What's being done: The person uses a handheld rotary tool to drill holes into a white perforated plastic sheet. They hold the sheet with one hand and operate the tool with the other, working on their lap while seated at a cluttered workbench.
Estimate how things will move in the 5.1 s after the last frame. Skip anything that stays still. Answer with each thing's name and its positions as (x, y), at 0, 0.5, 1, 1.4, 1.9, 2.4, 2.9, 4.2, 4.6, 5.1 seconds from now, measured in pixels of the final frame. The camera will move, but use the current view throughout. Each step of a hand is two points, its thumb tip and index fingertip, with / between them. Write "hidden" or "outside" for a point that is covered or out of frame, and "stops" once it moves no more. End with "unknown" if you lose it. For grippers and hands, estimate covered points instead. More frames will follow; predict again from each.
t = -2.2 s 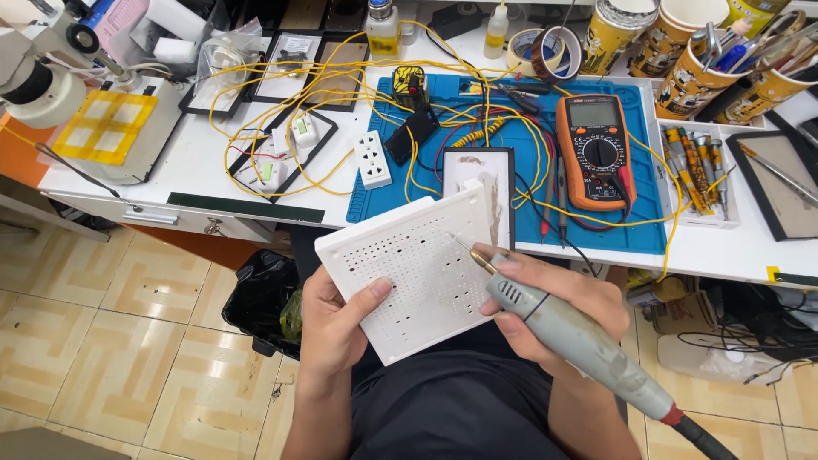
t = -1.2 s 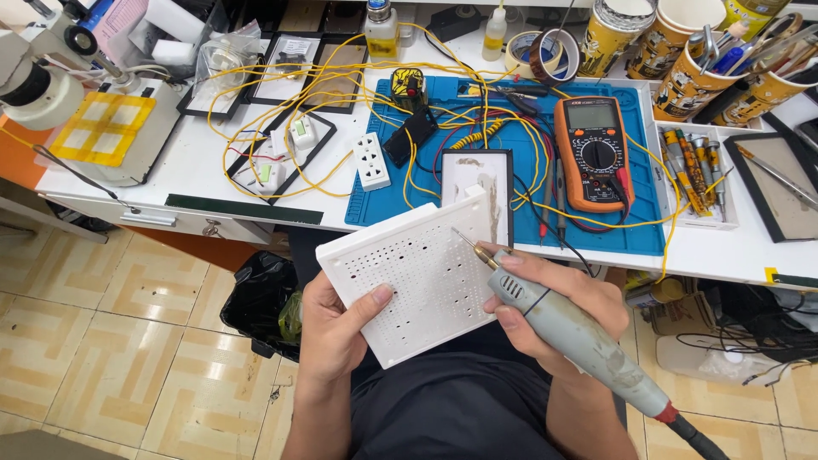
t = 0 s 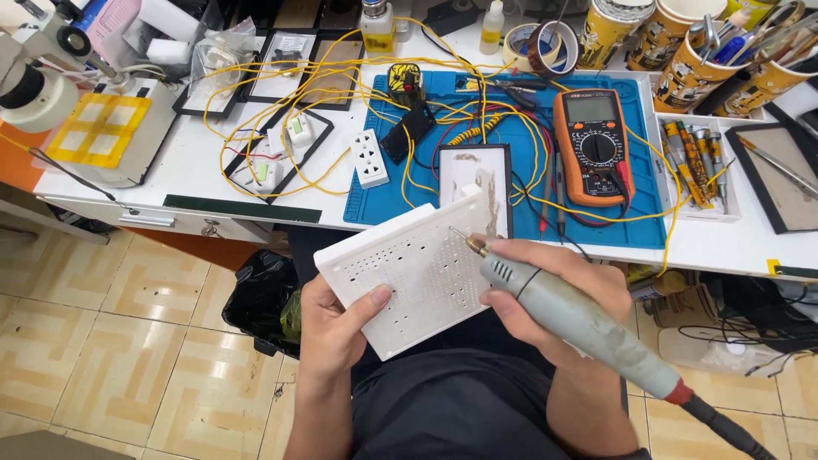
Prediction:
white perforated plastic sheet: (409, 272) (408, 270) (409, 272) (406, 273) (409, 223) (412, 268) (405, 277) (406, 267) (395, 266) (399, 270)
gray handheld rotary tool: (575, 319) (581, 330) (579, 328) (610, 328) (550, 232) (578, 303) (566, 323) (579, 324) (548, 335) (575, 334)
left hand: (384, 292)/(374, 256) (382, 284)/(373, 246) (384, 287)/(374, 250) (375, 279)/(363, 240) (367, 196)/(379, 193) (384, 259)/(388, 228) (385, 285)/(383, 244) (402, 297)/(403, 276) (387, 285)/(381, 248) (380, 276)/(372, 239)
right hand: (481, 290)/(498, 247) (495, 295)/(517, 255) (492, 295)/(515, 252) (545, 310)/(560, 249) (507, 218)/(502, 181) (518, 297)/(518, 242) (508, 315)/(515, 256) (500, 292)/(507, 242) (469, 299)/(488, 248) (497, 313)/(515, 254)

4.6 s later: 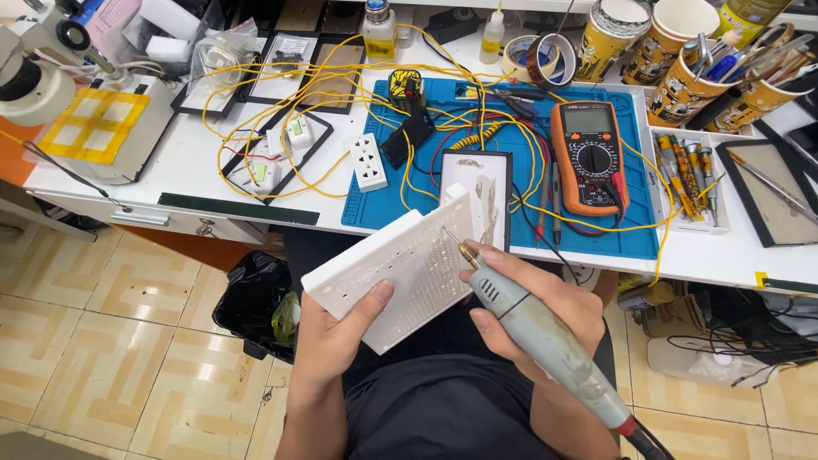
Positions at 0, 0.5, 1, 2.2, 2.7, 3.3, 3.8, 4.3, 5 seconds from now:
white perforated plastic sheet: (394, 271) (398, 275) (401, 280) (395, 270) (401, 277) (407, 273) (416, 262) (416, 259) (426, 260)
gray handheld rotary tool: (547, 342) (574, 342) (568, 336) (580, 348) (574, 339) (551, 315) (502, 342) (487, 342) (492, 365)
left hand: (386, 290)/(380, 252) (378, 280)/(371, 243) (383, 284)/(377, 243) (378, 278)/(372, 247) (382, 283)/(375, 244) (391, 277)/(390, 246) (399, 268)/(350, 218) (399, 271)/(364, 213) (408, 280)/(383, 220)
right hand: (469, 306)/(489, 256) (497, 320)/(515, 262) (492, 311)/(510, 257) (504, 321)/(524, 264) (496, 305)/(514, 257) (481, 278)/(500, 236) (432, 328)/(440, 273) (414, 326)/(425, 276) (418, 345)/(425, 286)

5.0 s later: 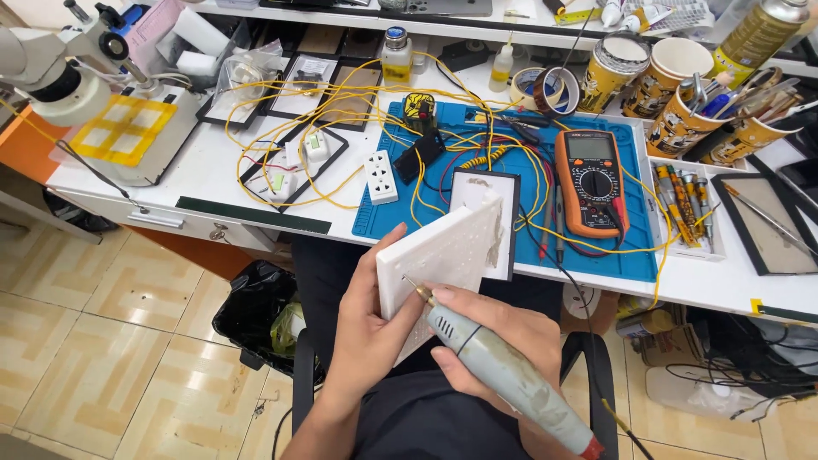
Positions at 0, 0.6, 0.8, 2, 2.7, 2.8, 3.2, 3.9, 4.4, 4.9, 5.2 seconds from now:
white perforated plastic sheet: (440, 271) (438, 280) (440, 281) (435, 264) (450, 291) (449, 291) (447, 289) (433, 271) stops
gray handheld rotary tool: (504, 371) (526, 367) (523, 363) (501, 372) (540, 383) (537, 380) (529, 375) (512, 369) stops
right hand: (433, 349)/(441, 293) (449, 342)/(463, 297) (447, 339)/(458, 294) (432, 342)/(444, 291) (467, 359)/(476, 304) (460, 351)/(474, 301) (454, 339)/(464, 296) (437, 336)/(446, 288) stops

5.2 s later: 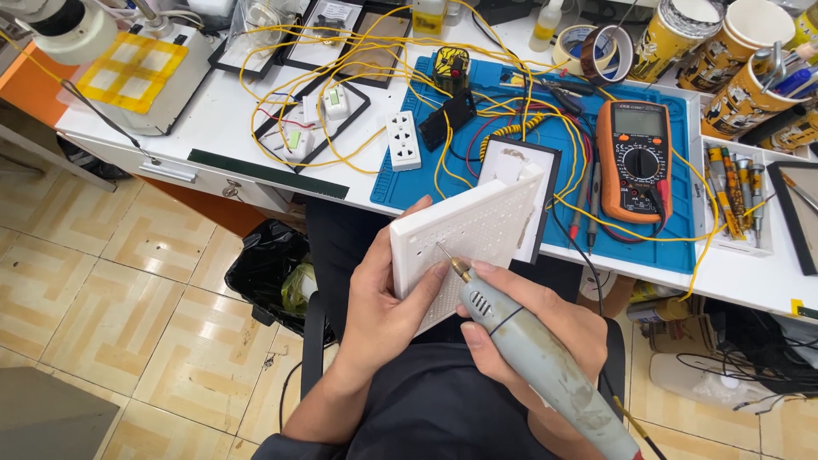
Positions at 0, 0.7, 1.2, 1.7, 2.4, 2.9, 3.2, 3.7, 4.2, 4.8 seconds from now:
white perforated plastic sheet: (461, 248) (459, 246) (463, 246) (470, 243) (473, 261) (468, 254) (470, 227) (481, 208) (480, 197) (389, 196)
gray handheld rotary tool: (543, 360) (539, 358) (541, 355) (536, 360) (564, 333) (558, 329) (561, 330) (568, 334) (558, 322) (669, 217)
left hand: (442, 267)/(423, 205) (443, 264)/(420, 203) (444, 263)/(425, 202) (450, 261)/(436, 205) (446, 264)/(420, 194) (444, 259)/(414, 193) (448, 248)/(422, 192) (462, 236)/(434, 188) (464, 223)/(432, 177) (354, 171)/(328, 145)
right hand: (462, 319)/(480, 269) (459, 316)/(479, 265) (460, 310)/(480, 263) (464, 318)/(485, 267) (499, 314)/(512, 258) (491, 305)/(507, 258) (490, 302)/(509, 251) (496, 301)/(518, 250) (490, 285)/(514, 237) (638, 194)/(649, 147)

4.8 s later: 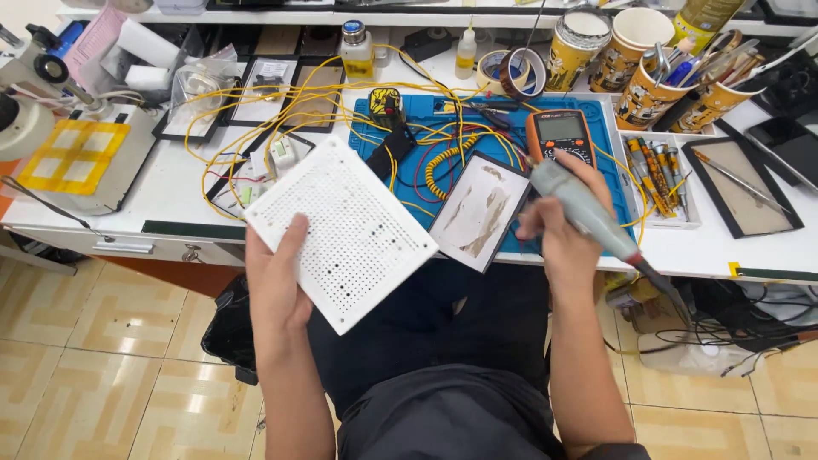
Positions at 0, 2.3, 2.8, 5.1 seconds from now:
white perforated plastic sheet: (340, 234) (463, 143) stops
gray handheld rotary tool: (583, 210) (547, 139) (559, 135) (555, 138)
left hand: (301, 217)/(274, 196) outside outside unknown
right hand: (550, 195)/(556, 152) (516, 117)/(537, 100) (527, 113)/(552, 95) (529, 112)/(553, 96)

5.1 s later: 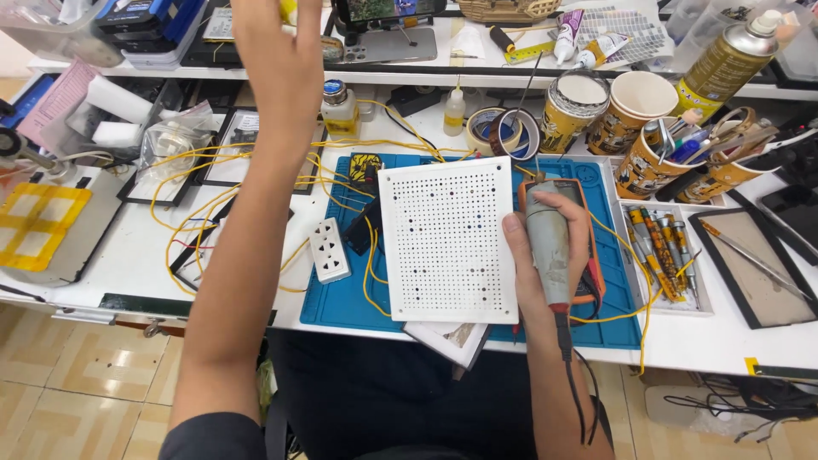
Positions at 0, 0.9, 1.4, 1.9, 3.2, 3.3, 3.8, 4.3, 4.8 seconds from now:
white perforated plastic sheet: (449, 241) (450, 316) (455, 311) (457, 311) (414, 348) (404, 364) (354, 361) (377, 329) (388, 348)
gray handheld rotary tool: (548, 245) (557, 329) (564, 328) (564, 326) (531, 366) (523, 384) (463, 377) (519, 349) (476, 420)
black-edged white panel with brown smears: (451, 335) (451, 335) (451, 335) (451, 335) (451, 335) (451, 335) (451, 335) (424, 271) (416, 269)
right hand: (518, 215)/(546, 195) (523, 292)/(560, 282) (525, 297)/(563, 285) (528, 299)/(565, 290) (497, 329)/(531, 318) (483, 344)/(512, 329) (456, 372)/(438, 341) (472, 321)/(496, 291) (429, 396)/(446, 355)

